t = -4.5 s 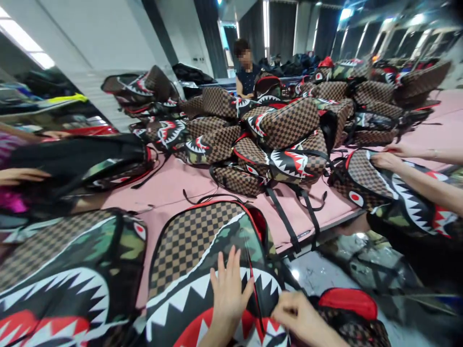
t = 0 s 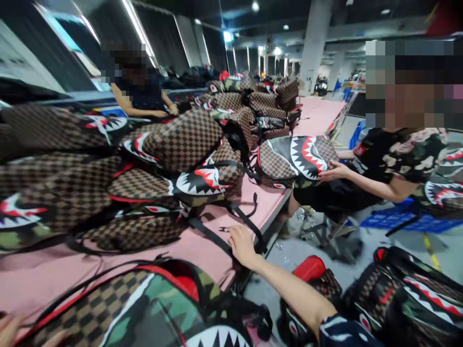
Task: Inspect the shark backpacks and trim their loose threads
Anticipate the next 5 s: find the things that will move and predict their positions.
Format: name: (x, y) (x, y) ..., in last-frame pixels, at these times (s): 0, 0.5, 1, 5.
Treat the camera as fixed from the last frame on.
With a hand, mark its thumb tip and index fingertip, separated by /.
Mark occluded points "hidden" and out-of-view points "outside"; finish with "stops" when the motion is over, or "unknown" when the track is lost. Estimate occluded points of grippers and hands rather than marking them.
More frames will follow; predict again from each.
small dark thread snips: (226, 229) (227, 233) (243, 340) hidden
right hand: (227, 244)/(224, 235) (225, 233)/(229, 232) outside outside

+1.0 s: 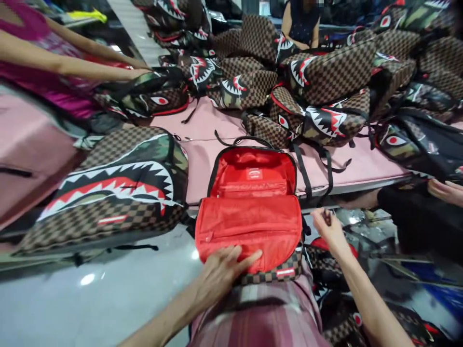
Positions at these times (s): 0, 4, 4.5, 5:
checkered shark backpack: (250, 217) (258, 149) (253, 163) (248, 172)
small dark thread snips: (327, 218) hidden (310, 207) (311, 209)
right hand: (315, 214)/(316, 221) (280, 203)/(295, 184) (288, 207)/(302, 190) (297, 208)/(305, 192)

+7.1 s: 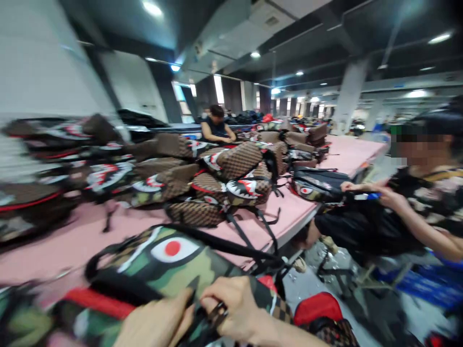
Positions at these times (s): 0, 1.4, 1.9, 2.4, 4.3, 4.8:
checkered shark backpack: (170, 280) (232, 324) (226, 330) (231, 323) (201, 286) (201, 286)
small dark thread snips: (218, 312) (253, 251) outside outside hidden hidden
clear pen with black grip: hidden hidden hidden hidden (8, 274) (54, 259)
left hand: (188, 303)/(189, 302) outside outside unknown
right hand: (204, 300)/(199, 307) (239, 256)/(240, 259) outside outside unknown

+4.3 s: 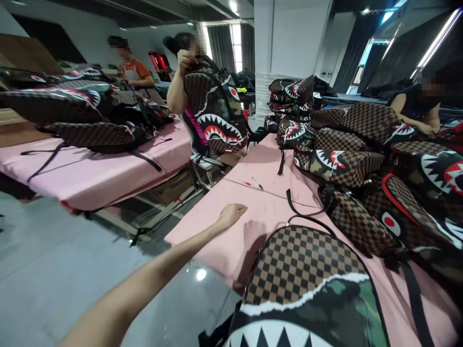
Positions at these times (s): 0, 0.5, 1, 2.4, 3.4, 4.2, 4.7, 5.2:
checkered shark backpack: (307, 299) (307, 299) (307, 299) (273, 337) hidden (273, 337) stops
clear pen with black grip: (258, 184) (264, 181) (296, 175) outside outside outside outside outside
left hand: (245, 209)/(247, 212) (260, 183)/(260, 184) (293, 191)/(291, 194) outside unknown

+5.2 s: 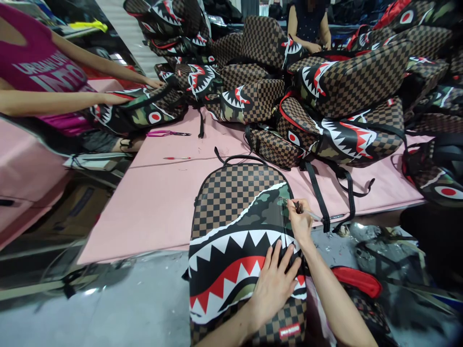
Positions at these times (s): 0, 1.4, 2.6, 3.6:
checkered shark backpack: (245, 254) hidden (245, 254) (243, 208)
clear pen with black grip: (310, 214) (310, 213) (310, 214) (179, 151)
right hand: (290, 201)/(291, 203) (289, 201)/(290, 203) (289, 200)/(290, 204) (279, 198)/(281, 190)

